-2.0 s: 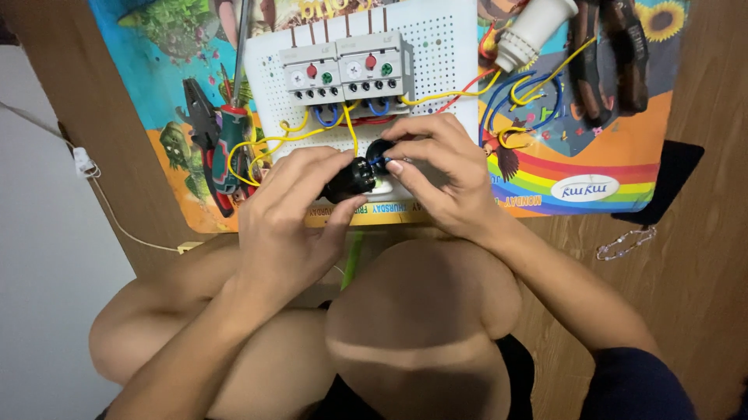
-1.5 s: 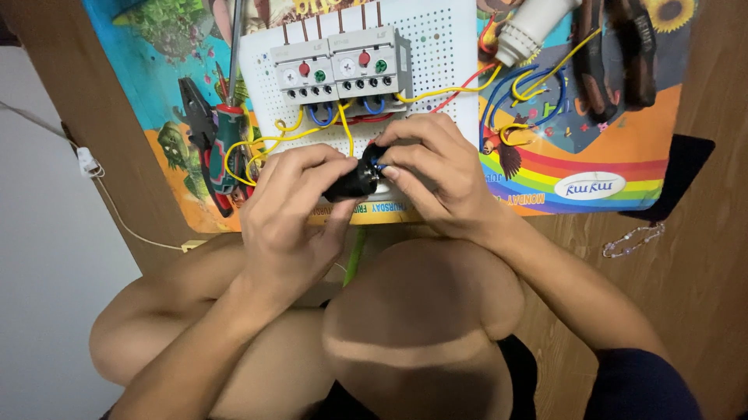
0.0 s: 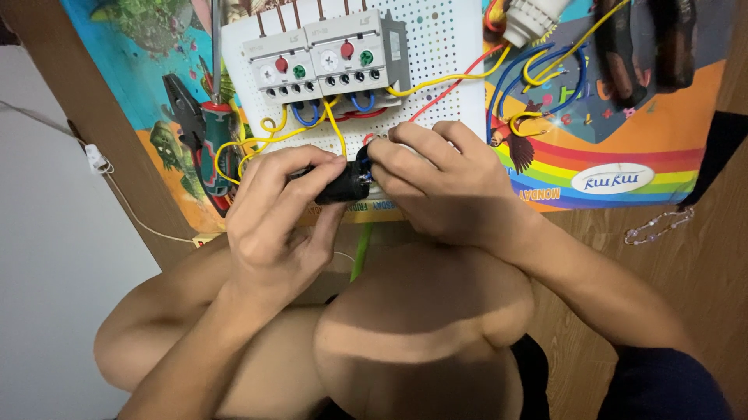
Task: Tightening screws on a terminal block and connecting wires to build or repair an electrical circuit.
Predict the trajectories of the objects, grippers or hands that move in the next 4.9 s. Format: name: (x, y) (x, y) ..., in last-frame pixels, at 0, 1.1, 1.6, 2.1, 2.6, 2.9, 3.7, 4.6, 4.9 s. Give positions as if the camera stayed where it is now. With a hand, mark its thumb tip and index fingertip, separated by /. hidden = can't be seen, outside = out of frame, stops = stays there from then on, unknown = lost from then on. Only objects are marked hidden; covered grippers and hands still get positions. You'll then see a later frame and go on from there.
black lamp socket body: (344, 182) (356, 181) (356, 179) (364, 174) (372, 169) (349, 167) (355, 215) (339, 198) (332, 193)
black socket cap with blue wires: (365, 157) (369, 153) (370, 153) (377, 151) (380, 151) (379, 157) stops
left hand: (341, 184)/(337, 163) (336, 186)/(353, 163) (339, 182)/(350, 167) (342, 179)/(363, 158) (355, 177)/(368, 150) (344, 180)/(345, 139) (367, 184)/(372, 184) (369, 160)/(355, 176) (365, 163)/(350, 174)
right hand: (384, 166)/(377, 164) (391, 159)/(379, 157) (400, 162)/(383, 159) (395, 155)/(386, 161) (407, 166)/(391, 160) (398, 156)/(394, 152) (396, 159)/(386, 156) (389, 153)/(382, 158) (390, 155)/(384, 158)

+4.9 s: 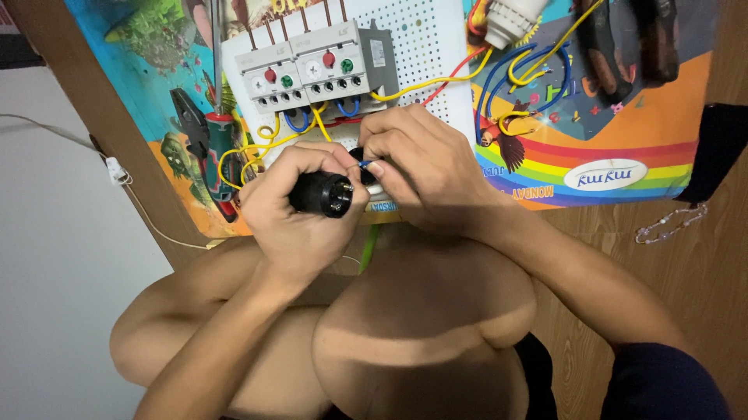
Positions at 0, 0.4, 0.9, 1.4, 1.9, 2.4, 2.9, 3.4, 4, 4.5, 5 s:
black lamp socket body: (321, 195) (322, 211) (342, 216) (332, 205) (329, 203) (331, 208) (318, 188) (320, 179) (319, 181) (316, 180) (326, 166)
black socket cap with blue wires: (362, 163) (361, 163) (362, 164) (362, 164) (364, 156) (359, 154) (359, 156) (352, 156) stops
left hand: (353, 166)/(338, 177) (354, 167)/(337, 187) (359, 178)/(354, 185) (364, 169)/(346, 183) (362, 163)/(344, 183) (363, 166)/(346, 187) (337, 202)/(324, 170) (316, 190)/(314, 166) (323, 187)/(309, 164) (326, 191)/(314, 168) (313, 177)/(334, 134)
right hand: (376, 157)/(372, 160) (379, 154)/(375, 159) (376, 158)/(372, 159) (379, 159)/(372, 160) (366, 162)/(374, 153) (371, 156)/(374, 156) (371, 159)/(370, 152) (360, 163)/(356, 161) (362, 168)/(358, 165) (379, 162)/(358, 171) (383, 156)/(363, 168)

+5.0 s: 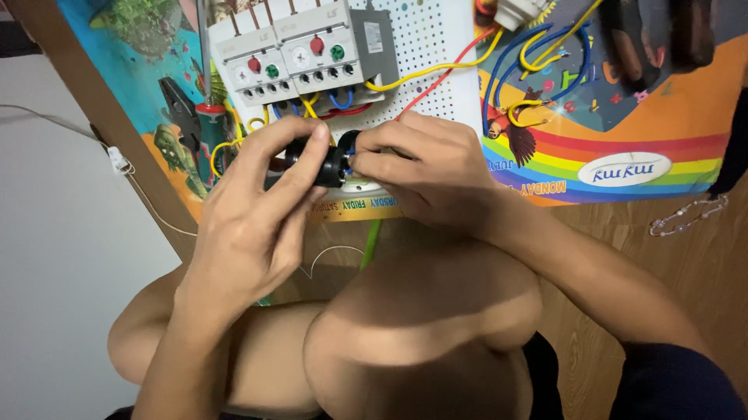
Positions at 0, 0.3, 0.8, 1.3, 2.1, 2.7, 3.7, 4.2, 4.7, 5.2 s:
black lamp socket body: (320, 166) (319, 175) (325, 177) (329, 167) (341, 161) (348, 157) (355, 160) (338, 148) (353, 156) (349, 153)
black socket cap with blue wires: (349, 148) (351, 146) (350, 145) (356, 144) (364, 142) (367, 139) (369, 139) (378, 135) (384, 134) (378, 138)
left hand: (307, 177)/(327, 132) (311, 184)/(317, 130) (318, 192)/(326, 151) (311, 175)/(334, 157) (322, 164)/(346, 152) (332, 157)/(344, 154) (337, 168)/(352, 158) (323, 168)/(361, 140) (363, 174)/(366, 127) (361, 163)/(331, 100)
right hand: (382, 154)/(361, 166) (368, 163)/(359, 162) (360, 163)/(360, 158) (379, 161)/(359, 163) (384, 154)/(364, 165) (379, 150)/(361, 160) (398, 137)/(365, 164) (407, 135)/(374, 155) (403, 139)/(374, 152) (407, 151)/(379, 158)

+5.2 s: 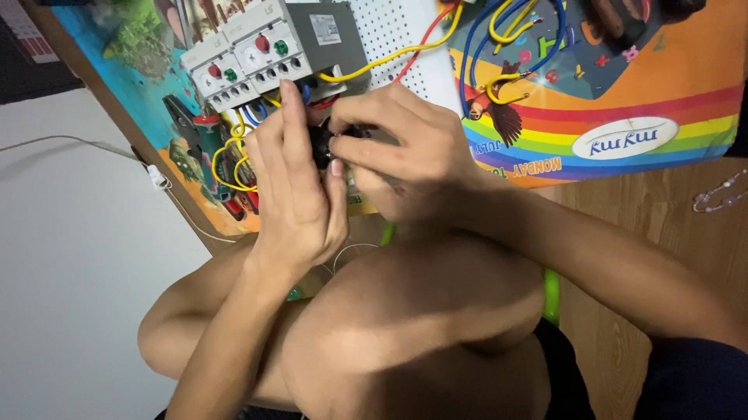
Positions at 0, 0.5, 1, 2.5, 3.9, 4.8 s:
black lamp socket body: (317, 147) (308, 148) (291, 150) (248, 206) (278, 174) (305, 176)
black socket cap with blue wires: (335, 129) (331, 132) (326, 136) (322, 146) (343, 156) (342, 157)
left hand: (334, 157)/(287, 96) (326, 162)/(260, 95) (307, 161)/(273, 100) (291, 169)/(282, 166) (303, 185)/(283, 142) (329, 189)/(311, 141)
right hand: (362, 138)/(337, 149) (325, 160)/(325, 153) (328, 143)/(326, 138) (329, 160)/(326, 155) (348, 165)/(340, 138) (340, 167)/(326, 133)

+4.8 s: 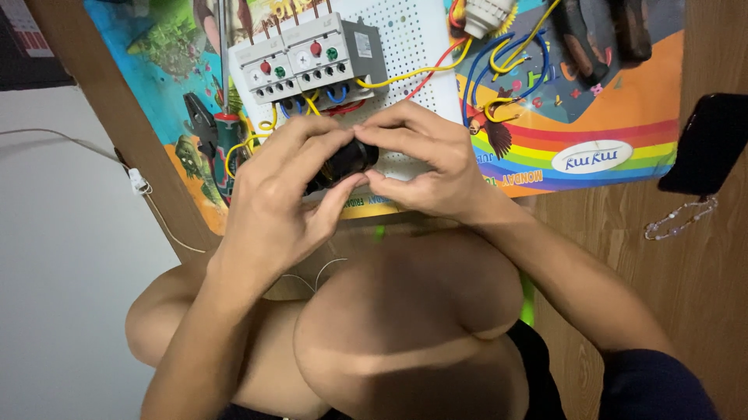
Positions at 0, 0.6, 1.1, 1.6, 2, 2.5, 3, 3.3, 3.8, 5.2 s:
black lamp socket body: (342, 161) (342, 164) (328, 151) (320, 168) (331, 166) (321, 150) (340, 141) (336, 155) (333, 149) (351, 141)
black socket cap with blue wires: (367, 153) (365, 157) (361, 142) (366, 143) (364, 139) (362, 133) (362, 134) (370, 136) (364, 137) hidden
left hand: (362, 173)/(351, 132) (346, 170)/(365, 133) (345, 159)/(322, 121) (292, 183)/(343, 134) (298, 189)/(355, 142) (369, 171)/(303, 109) (355, 162)/(331, 137) (333, 174)/(339, 130) (375, 179)/(326, 103) (354, 162)/(345, 116)
right hand: (362, 163)/(358, 130) (363, 174)/(366, 141) (364, 161)/(359, 125) (366, 158)/(367, 125) (367, 159)/(365, 127) (368, 155)/(361, 116) (364, 155)/(356, 114) (366, 155)/(362, 118) (365, 158)/(355, 116) (375, 153)/(376, 114)

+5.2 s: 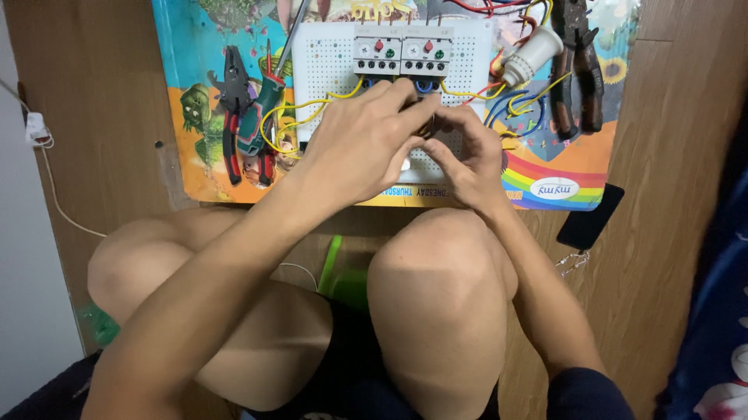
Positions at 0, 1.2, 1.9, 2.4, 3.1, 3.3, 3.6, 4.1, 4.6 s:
black lamp socket body: (425, 124) (420, 125) (419, 114) (420, 108) (453, 131) (445, 129) (455, 116) (470, 120) (469, 126)
black socket cap with blue wires: hidden (430, 125) (409, 126) hidden hidden hidden (434, 118) (446, 123) (447, 126)
left hand: (416, 142)/(433, 101) (424, 148)/(419, 115) (402, 122)/(373, 77) (367, 144)/(388, 122) (438, 165)/(438, 172) (454, 154)/(452, 157) (459, 159)/(474, 135) (463, 178)/(465, 154) (451, 280)/(458, 257)
right hand: (428, 142)/(436, 112) (416, 143)/(428, 108) (462, 158)/(471, 128) (732, 211)/outside (531, 156)/(550, 123) (557, 24)/(555, 1) outside outside outside

